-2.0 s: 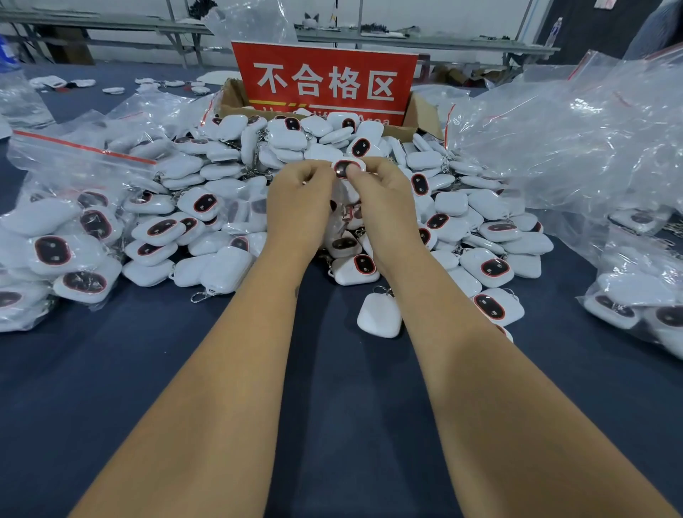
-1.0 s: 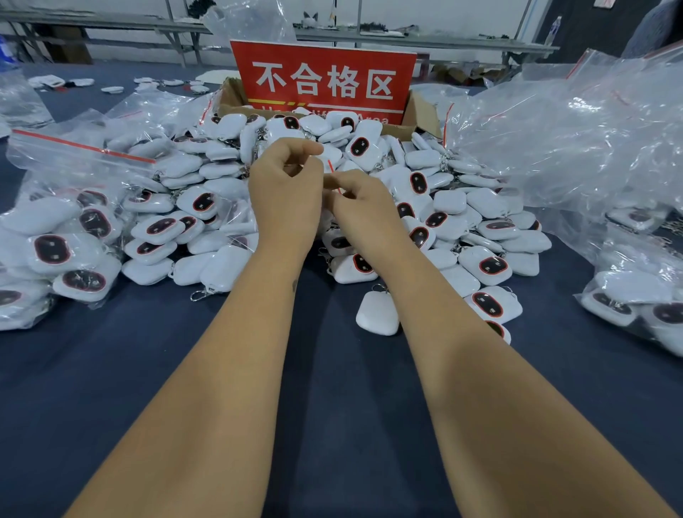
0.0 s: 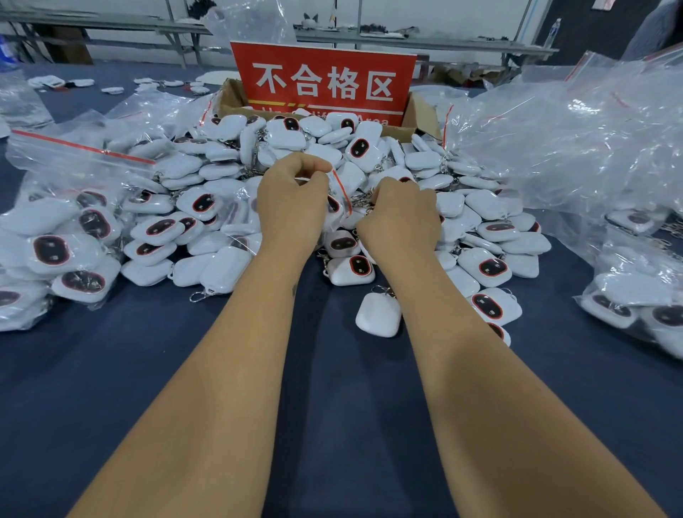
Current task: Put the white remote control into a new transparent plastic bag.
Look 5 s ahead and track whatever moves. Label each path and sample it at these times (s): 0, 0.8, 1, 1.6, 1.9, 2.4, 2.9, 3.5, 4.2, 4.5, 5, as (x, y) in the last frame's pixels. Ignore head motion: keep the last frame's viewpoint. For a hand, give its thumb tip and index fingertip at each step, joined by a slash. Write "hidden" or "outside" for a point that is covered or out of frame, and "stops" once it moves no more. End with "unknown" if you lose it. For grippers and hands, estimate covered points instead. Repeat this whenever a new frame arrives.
clear zip bag of remotes: (333, 205) (337, 208) (337, 208) (338, 210) (336, 212) (337, 217) (338, 217) (339, 218) (344, 220) (342, 217) (337, 208)
white remote control: hidden (369, 174) (367, 177) (373, 162) (357, 169) (351, 170) (349, 169) (348, 171) (346, 172) (346, 172) (371, 158)
left hand: (314, 178)/(330, 166) (321, 179)/(338, 168) (321, 180)/(336, 169) (322, 181)/(338, 170) (323, 177)/(343, 168) (333, 177)/(356, 177) (338, 168)/(348, 171) (343, 173)/(349, 173) (344, 175)/(344, 176) (341, 174)/(346, 172) (314, 178)/(314, 155)
right hand: (378, 214)/(380, 199) (367, 172)/(355, 156) (360, 177)/(368, 160) (357, 167)/(360, 167) (334, 176)/(345, 165) (341, 189)/(343, 168) (344, 193)/(341, 167) (350, 177)/(341, 165) (347, 180)/(337, 165) (345, 177)/(340, 176) (369, 154)/(371, 160)

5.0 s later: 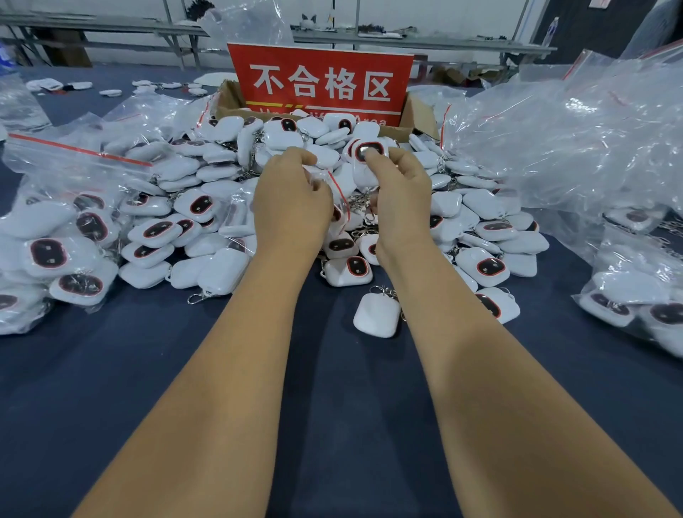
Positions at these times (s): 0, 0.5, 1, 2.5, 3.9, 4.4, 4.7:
clear zip bag of remotes: (334, 208) (326, 206) (329, 205) (330, 209) (334, 222) stops
white remote control: (367, 158) (337, 165) hidden hidden hidden hidden hidden
white remote control: (340, 247) (340, 247) (340, 247) (364, 172) (345, 182) stops
left hand: (311, 179)/(311, 156) (297, 151)/(306, 157) (316, 162)/(326, 143) (295, 181)/(327, 176) (330, 175)/(341, 176) (332, 182)/(342, 182) (337, 184)/(344, 182)
right hand: (365, 154)/(368, 161) (337, 170)/(348, 166) (325, 197)/(325, 184) (358, 186)/(378, 147) (338, 204)/(340, 169) (350, 194)/(338, 174) (351, 193)/(339, 174)

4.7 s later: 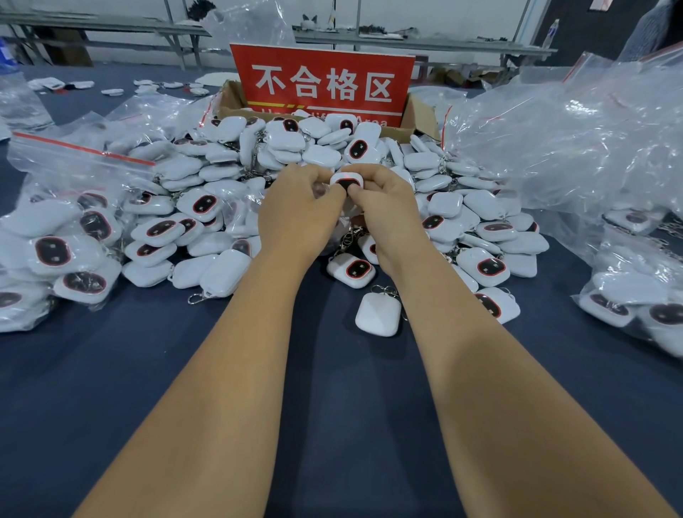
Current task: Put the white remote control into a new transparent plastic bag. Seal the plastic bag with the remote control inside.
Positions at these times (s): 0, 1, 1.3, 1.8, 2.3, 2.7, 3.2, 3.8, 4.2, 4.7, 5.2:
clear zip bag of remotes: (338, 224) (333, 216) (323, 211) (320, 193) (345, 213) (332, 217) (330, 214) (329, 219) stops
white remote control: (346, 184) (368, 160) (318, 176) (318, 186) hidden hidden hidden hidden hidden hidden hidden
left hand: (339, 184)/(346, 182) (314, 180)/(320, 153) (295, 165)/(296, 138) (290, 145)/(305, 123) (338, 152)/(348, 175) (297, 149)/(322, 167) (287, 151)/(295, 152) (282, 159)/(286, 158) (280, 159)/(298, 159) (287, 157)/(298, 167) (315, 160)/(319, 176)
right hand: (352, 193)/(341, 174) (370, 169)/(386, 151) (326, 174)/(326, 162) (351, 170)/(343, 162) (369, 161)/(377, 158) (369, 155)/(364, 174) (375, 160)/(369, 161) (372, 165)/(366, 162) (365, 166)/(362, 170) (357, 167)/(356, 169) (343, 174)/(344, 172)

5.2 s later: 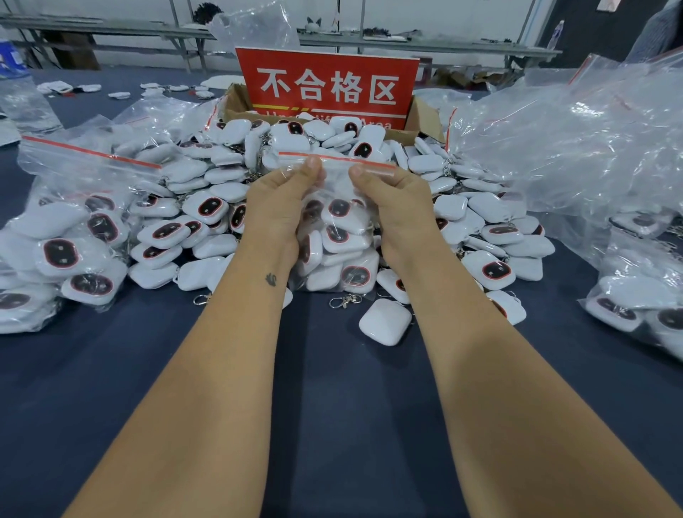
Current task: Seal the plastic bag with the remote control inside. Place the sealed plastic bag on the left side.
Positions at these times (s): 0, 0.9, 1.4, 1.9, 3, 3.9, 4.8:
clear zip bag of remotes: (337, 224) (342, 226) (329, 214) (221, 130) (68, 164) stops
left hand: (319, 163)/(323, 178) (321, 158)/(342, 173) (271, 144)/(309, 151) (211, 94)/(216, 116) (469, 240)/(475, 203) (261, 189)/(262, 176) (266, 192)/(263, 170)
right hand: (347, 177)/(348, 175) (353, 166)/(347, 174) (332, 186)/(336, 185) (246, 91)/(250, 106) (502, 197)/(537, 168) (329, 221)/(338, 172) (311, 316)/(324, 258)

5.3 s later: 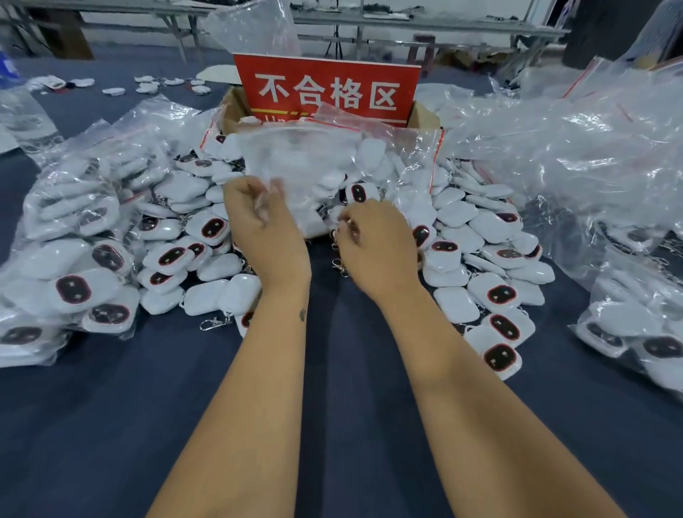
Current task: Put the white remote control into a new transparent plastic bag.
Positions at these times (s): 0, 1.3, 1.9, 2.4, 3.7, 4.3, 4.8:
white remote control: (384, 355) (384, 355) (361, 237) (352, 215) (354, 213) (354, 218) (362, 215)
clear zip bag with red strip: (293, 176) (318, 179) (303, 176) (298, 173) (313, 176) (313, 182) (308, 177)
left hand: (270, 194)/(268, 190) (304, 224)/(331, 214) (314, 234)/(327, 209) (324, 213)/(343, 200) (341, 217)/(358, 217) (340, 217)/(359, 212) (326, 220)/(343, 205)
right hand: (347, 222)/(344, 232) (370, 204)/(369, 211) (359, 225)/(345, 224) (346, 224)/(345, 202) (355, 218)/(350, 209) (351, 224)/(346, 208) (357, 208)/(359, 200)

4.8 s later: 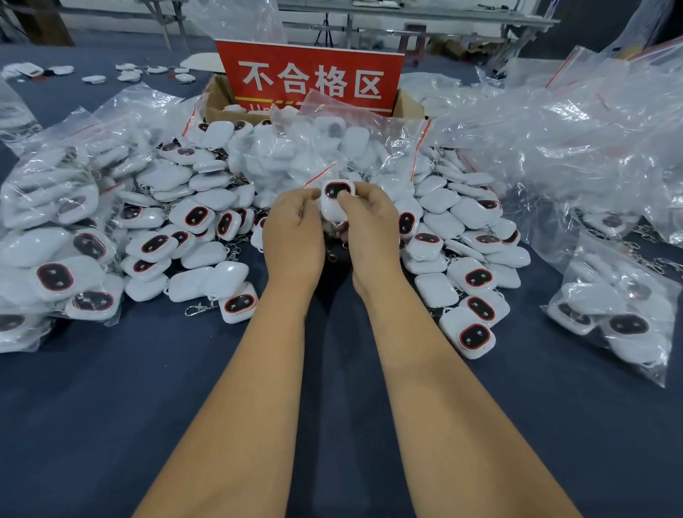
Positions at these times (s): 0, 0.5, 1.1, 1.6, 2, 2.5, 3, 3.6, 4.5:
white remote control: (337, 200) (328, 190) (191, 216) (239, 226) (251, 230) stops
clear zip bag with red strip: (290, 166) (280, 188) (229, 201) (255, 209) (254, 209) (262, 203) stops
white remote control: hidden hidden hidden (362, 208) (355, 210) (345, 212) (342, 207) (338, 205) (337, 204)
left hand: (309, 208)/(325, 193) (328, 208)/(314, 174) (280, 208)/(259, 153) (304, 223)/(302, 181) (305, 222)/(321, 200) (329, 209)/(337, 198) (324, 198)/(331, 212) (323, 202)/(332, 200) (332, 203)/(335, 202)
right hand: (339, 196)/(341, 188) (325, 195)/(324, 195) (357, 192)/(341, 176) (341, 230)/(351, 225) (340, 234)/(344, 203) (356, 212)/(365, 183) (340, 216)/(344, 182) (329, 218)/(343, 200) (339, 213)/(330, 198)

